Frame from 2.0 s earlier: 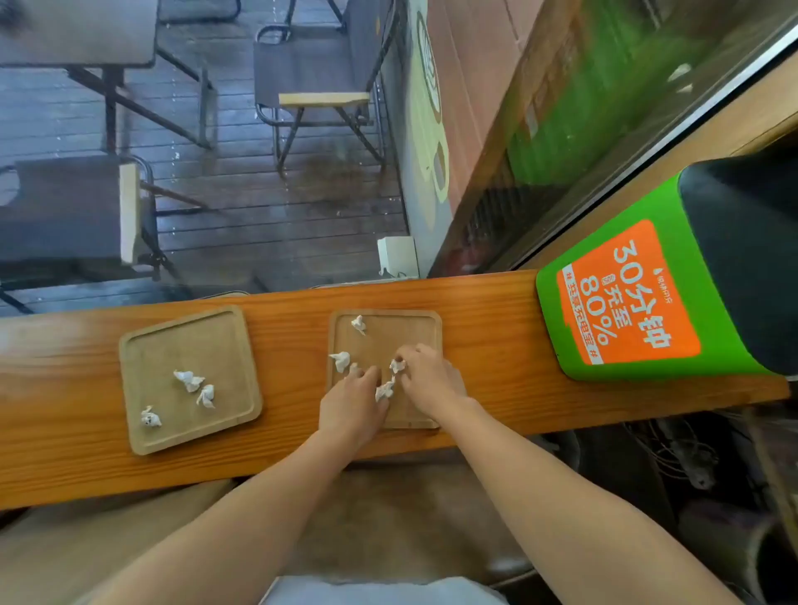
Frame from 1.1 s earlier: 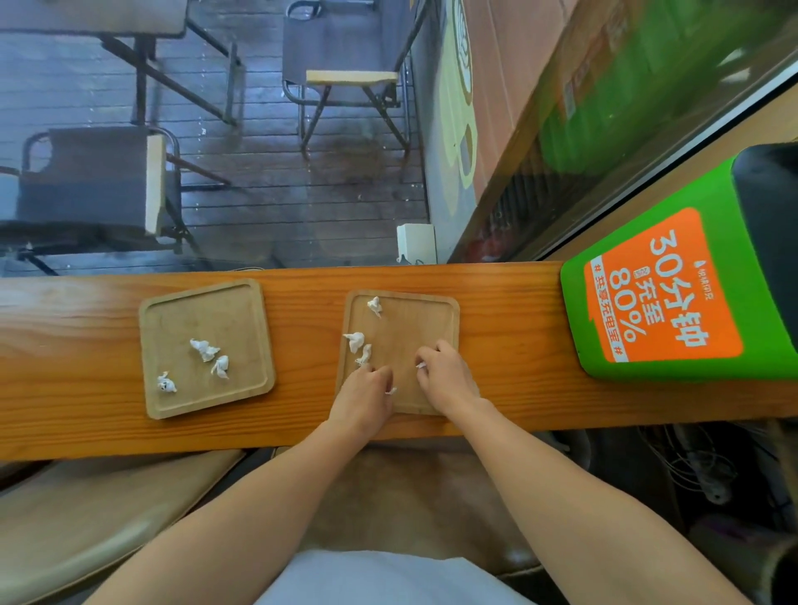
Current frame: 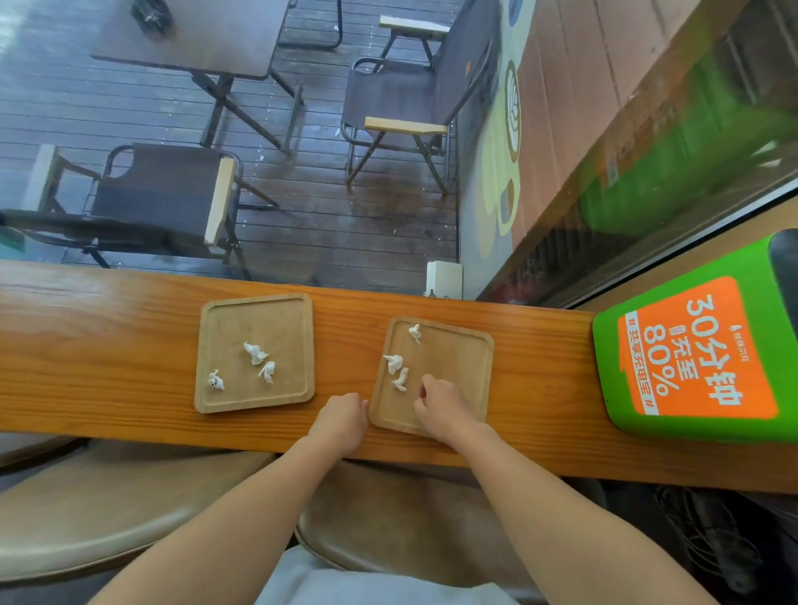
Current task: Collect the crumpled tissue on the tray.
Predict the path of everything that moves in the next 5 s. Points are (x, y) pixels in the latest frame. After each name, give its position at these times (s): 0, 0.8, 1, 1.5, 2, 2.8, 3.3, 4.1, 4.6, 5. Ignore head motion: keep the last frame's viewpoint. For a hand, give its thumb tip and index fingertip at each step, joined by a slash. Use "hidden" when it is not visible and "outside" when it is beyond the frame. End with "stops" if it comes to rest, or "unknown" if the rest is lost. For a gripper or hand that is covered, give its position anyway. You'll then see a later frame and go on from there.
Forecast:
crumpled white tissue: (415, 332) (415, 332) (414, 332) (419, 357) hidden hidden hidden hidden hidden hidden
crumpled white tissue: (401, 379) (404, 380) (409, 387) (407, 398) hidden hidden hidden hidden hidden hidden
crumpled white tissue: (267, 372) (267, 372) (267, 372) (267, 372) (267, 372) (267, 372) (267, 372) (271, 367) (277, 379) (258, 392)
left hand: (365, 398)/(361, 418) (403, 383)/(404, 363) (408, 385)/(407, 364) (408, 394)/(405, 377) (399, 417)/(396, 412) (309, 396)/(305, 405) (277, 372)/(267, 374) (274, 370)/(268, 360) (276, 377)/(264, 372) (260, 388)/(253, 398)
right hand: (419, 395)/(421, 399) (427, 333)/(421, 319) (423, 332)/(414, 320) (425, 354)/(418, 352) (425, 383)/(429, 382) (385, 374)/(394, 386) (383, 372)/(389, 370) (391, 366)/(394, 359) (387, 375)/(393, 379) (384, 382)/(385, 395)

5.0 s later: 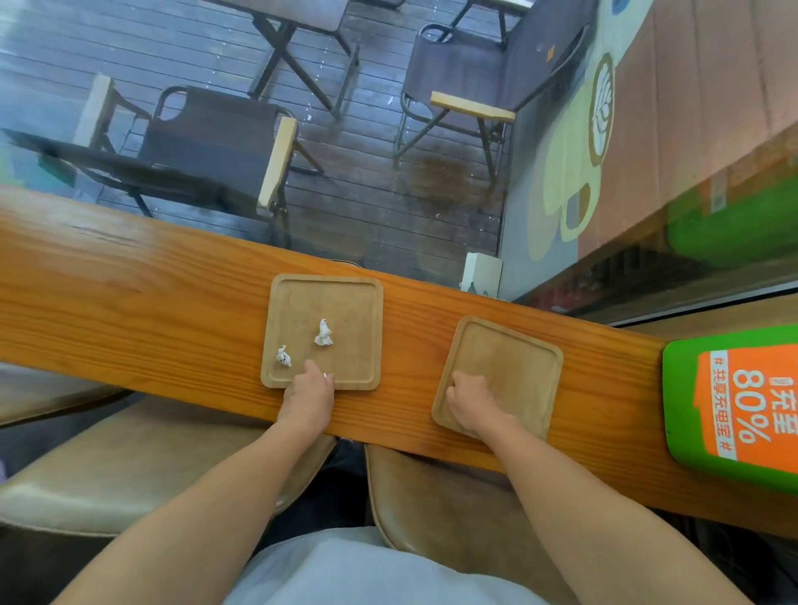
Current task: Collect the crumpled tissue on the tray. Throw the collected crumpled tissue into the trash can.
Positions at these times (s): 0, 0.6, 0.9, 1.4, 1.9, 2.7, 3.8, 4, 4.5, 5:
crumpled white tissue: (323, 333) (323, 333) (323, 333) (323, 330) (344, 346) hidden hidden hidden hidden hidden
left hand: (328, 372)/(320, 381) (273, 372)/(273, 378) (273, 352)/(268, 356) (289, 352)/(280, 343) (293, 353)/(287, 358) (486, 432)/(466, 440) outside outside (593, 551)/(587, 540) (567, 516)/(571, 500)
right hand: (453, 383)/(450, 396) (373, 376)/(375, 386) (340, 356)/(341, 358) (316, 333)/(323, 319) (345, 347)/(346, 356) (541, 456)/(530, 472) outside outside (601, 575)/(600, 570) (571, 517)/(586, 515)

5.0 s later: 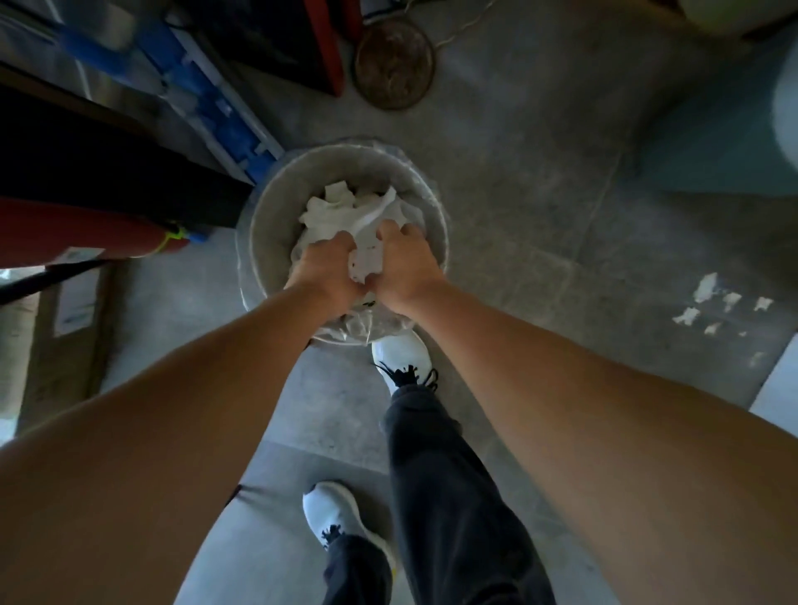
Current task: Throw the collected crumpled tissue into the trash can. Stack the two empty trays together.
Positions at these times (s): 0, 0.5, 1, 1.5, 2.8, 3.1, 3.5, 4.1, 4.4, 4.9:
left hand: (372, 282)/(353, 253) (321, 358)/(314, 316) unknown
right hand: (368, 282)/(379, 237) (392, 324)/(404, 307) unknown

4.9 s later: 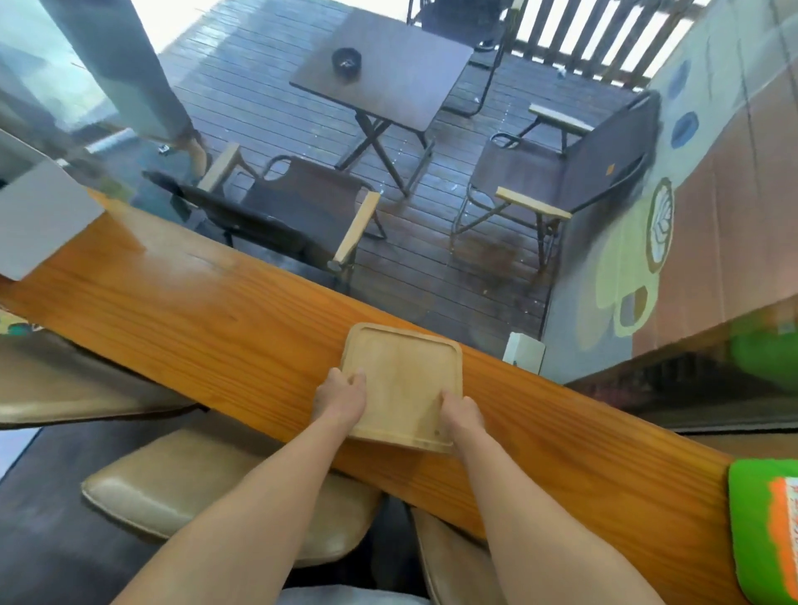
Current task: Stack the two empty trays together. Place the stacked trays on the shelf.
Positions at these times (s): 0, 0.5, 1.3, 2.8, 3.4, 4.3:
square wooden tray: (401, 385) (395, 377) (394, 378) (385, 394) (406, 400) outside
square wooden tray: hidden hidden hidden (375, 458) (385, 467) outside
left hand: (357, 369)/(343, 377) (352, 361)/(340, 371) (352, 360)/(338, 373) (344, 376)/(326, 386) (366, 375)/(355, 375) outside
right hand: (448, 389)/(452, 404) (432, 379)/(444, 395) (431, 384)/(449, 396) (422, 398)/(441, 414) (441, 414)/(456, 428) outside

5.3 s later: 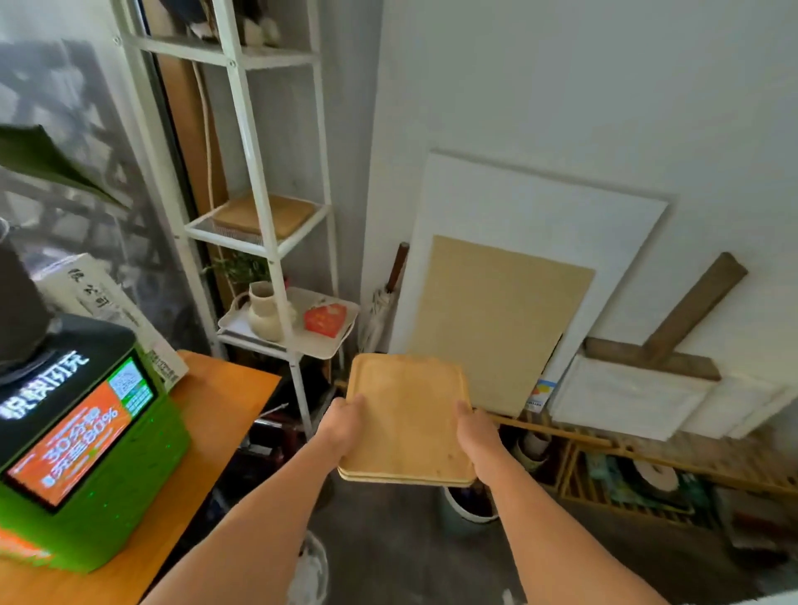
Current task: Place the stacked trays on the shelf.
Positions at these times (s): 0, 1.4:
square wooden tray: (408, 415) (281, 189)
square wooden tray: (407, 480) (311, 212)
left hand: (360, 391)/(350, 402) (261, 191)/(258, 198)
right hand: (461, 399)/(463, 414) (291, 173)/(292, 184)

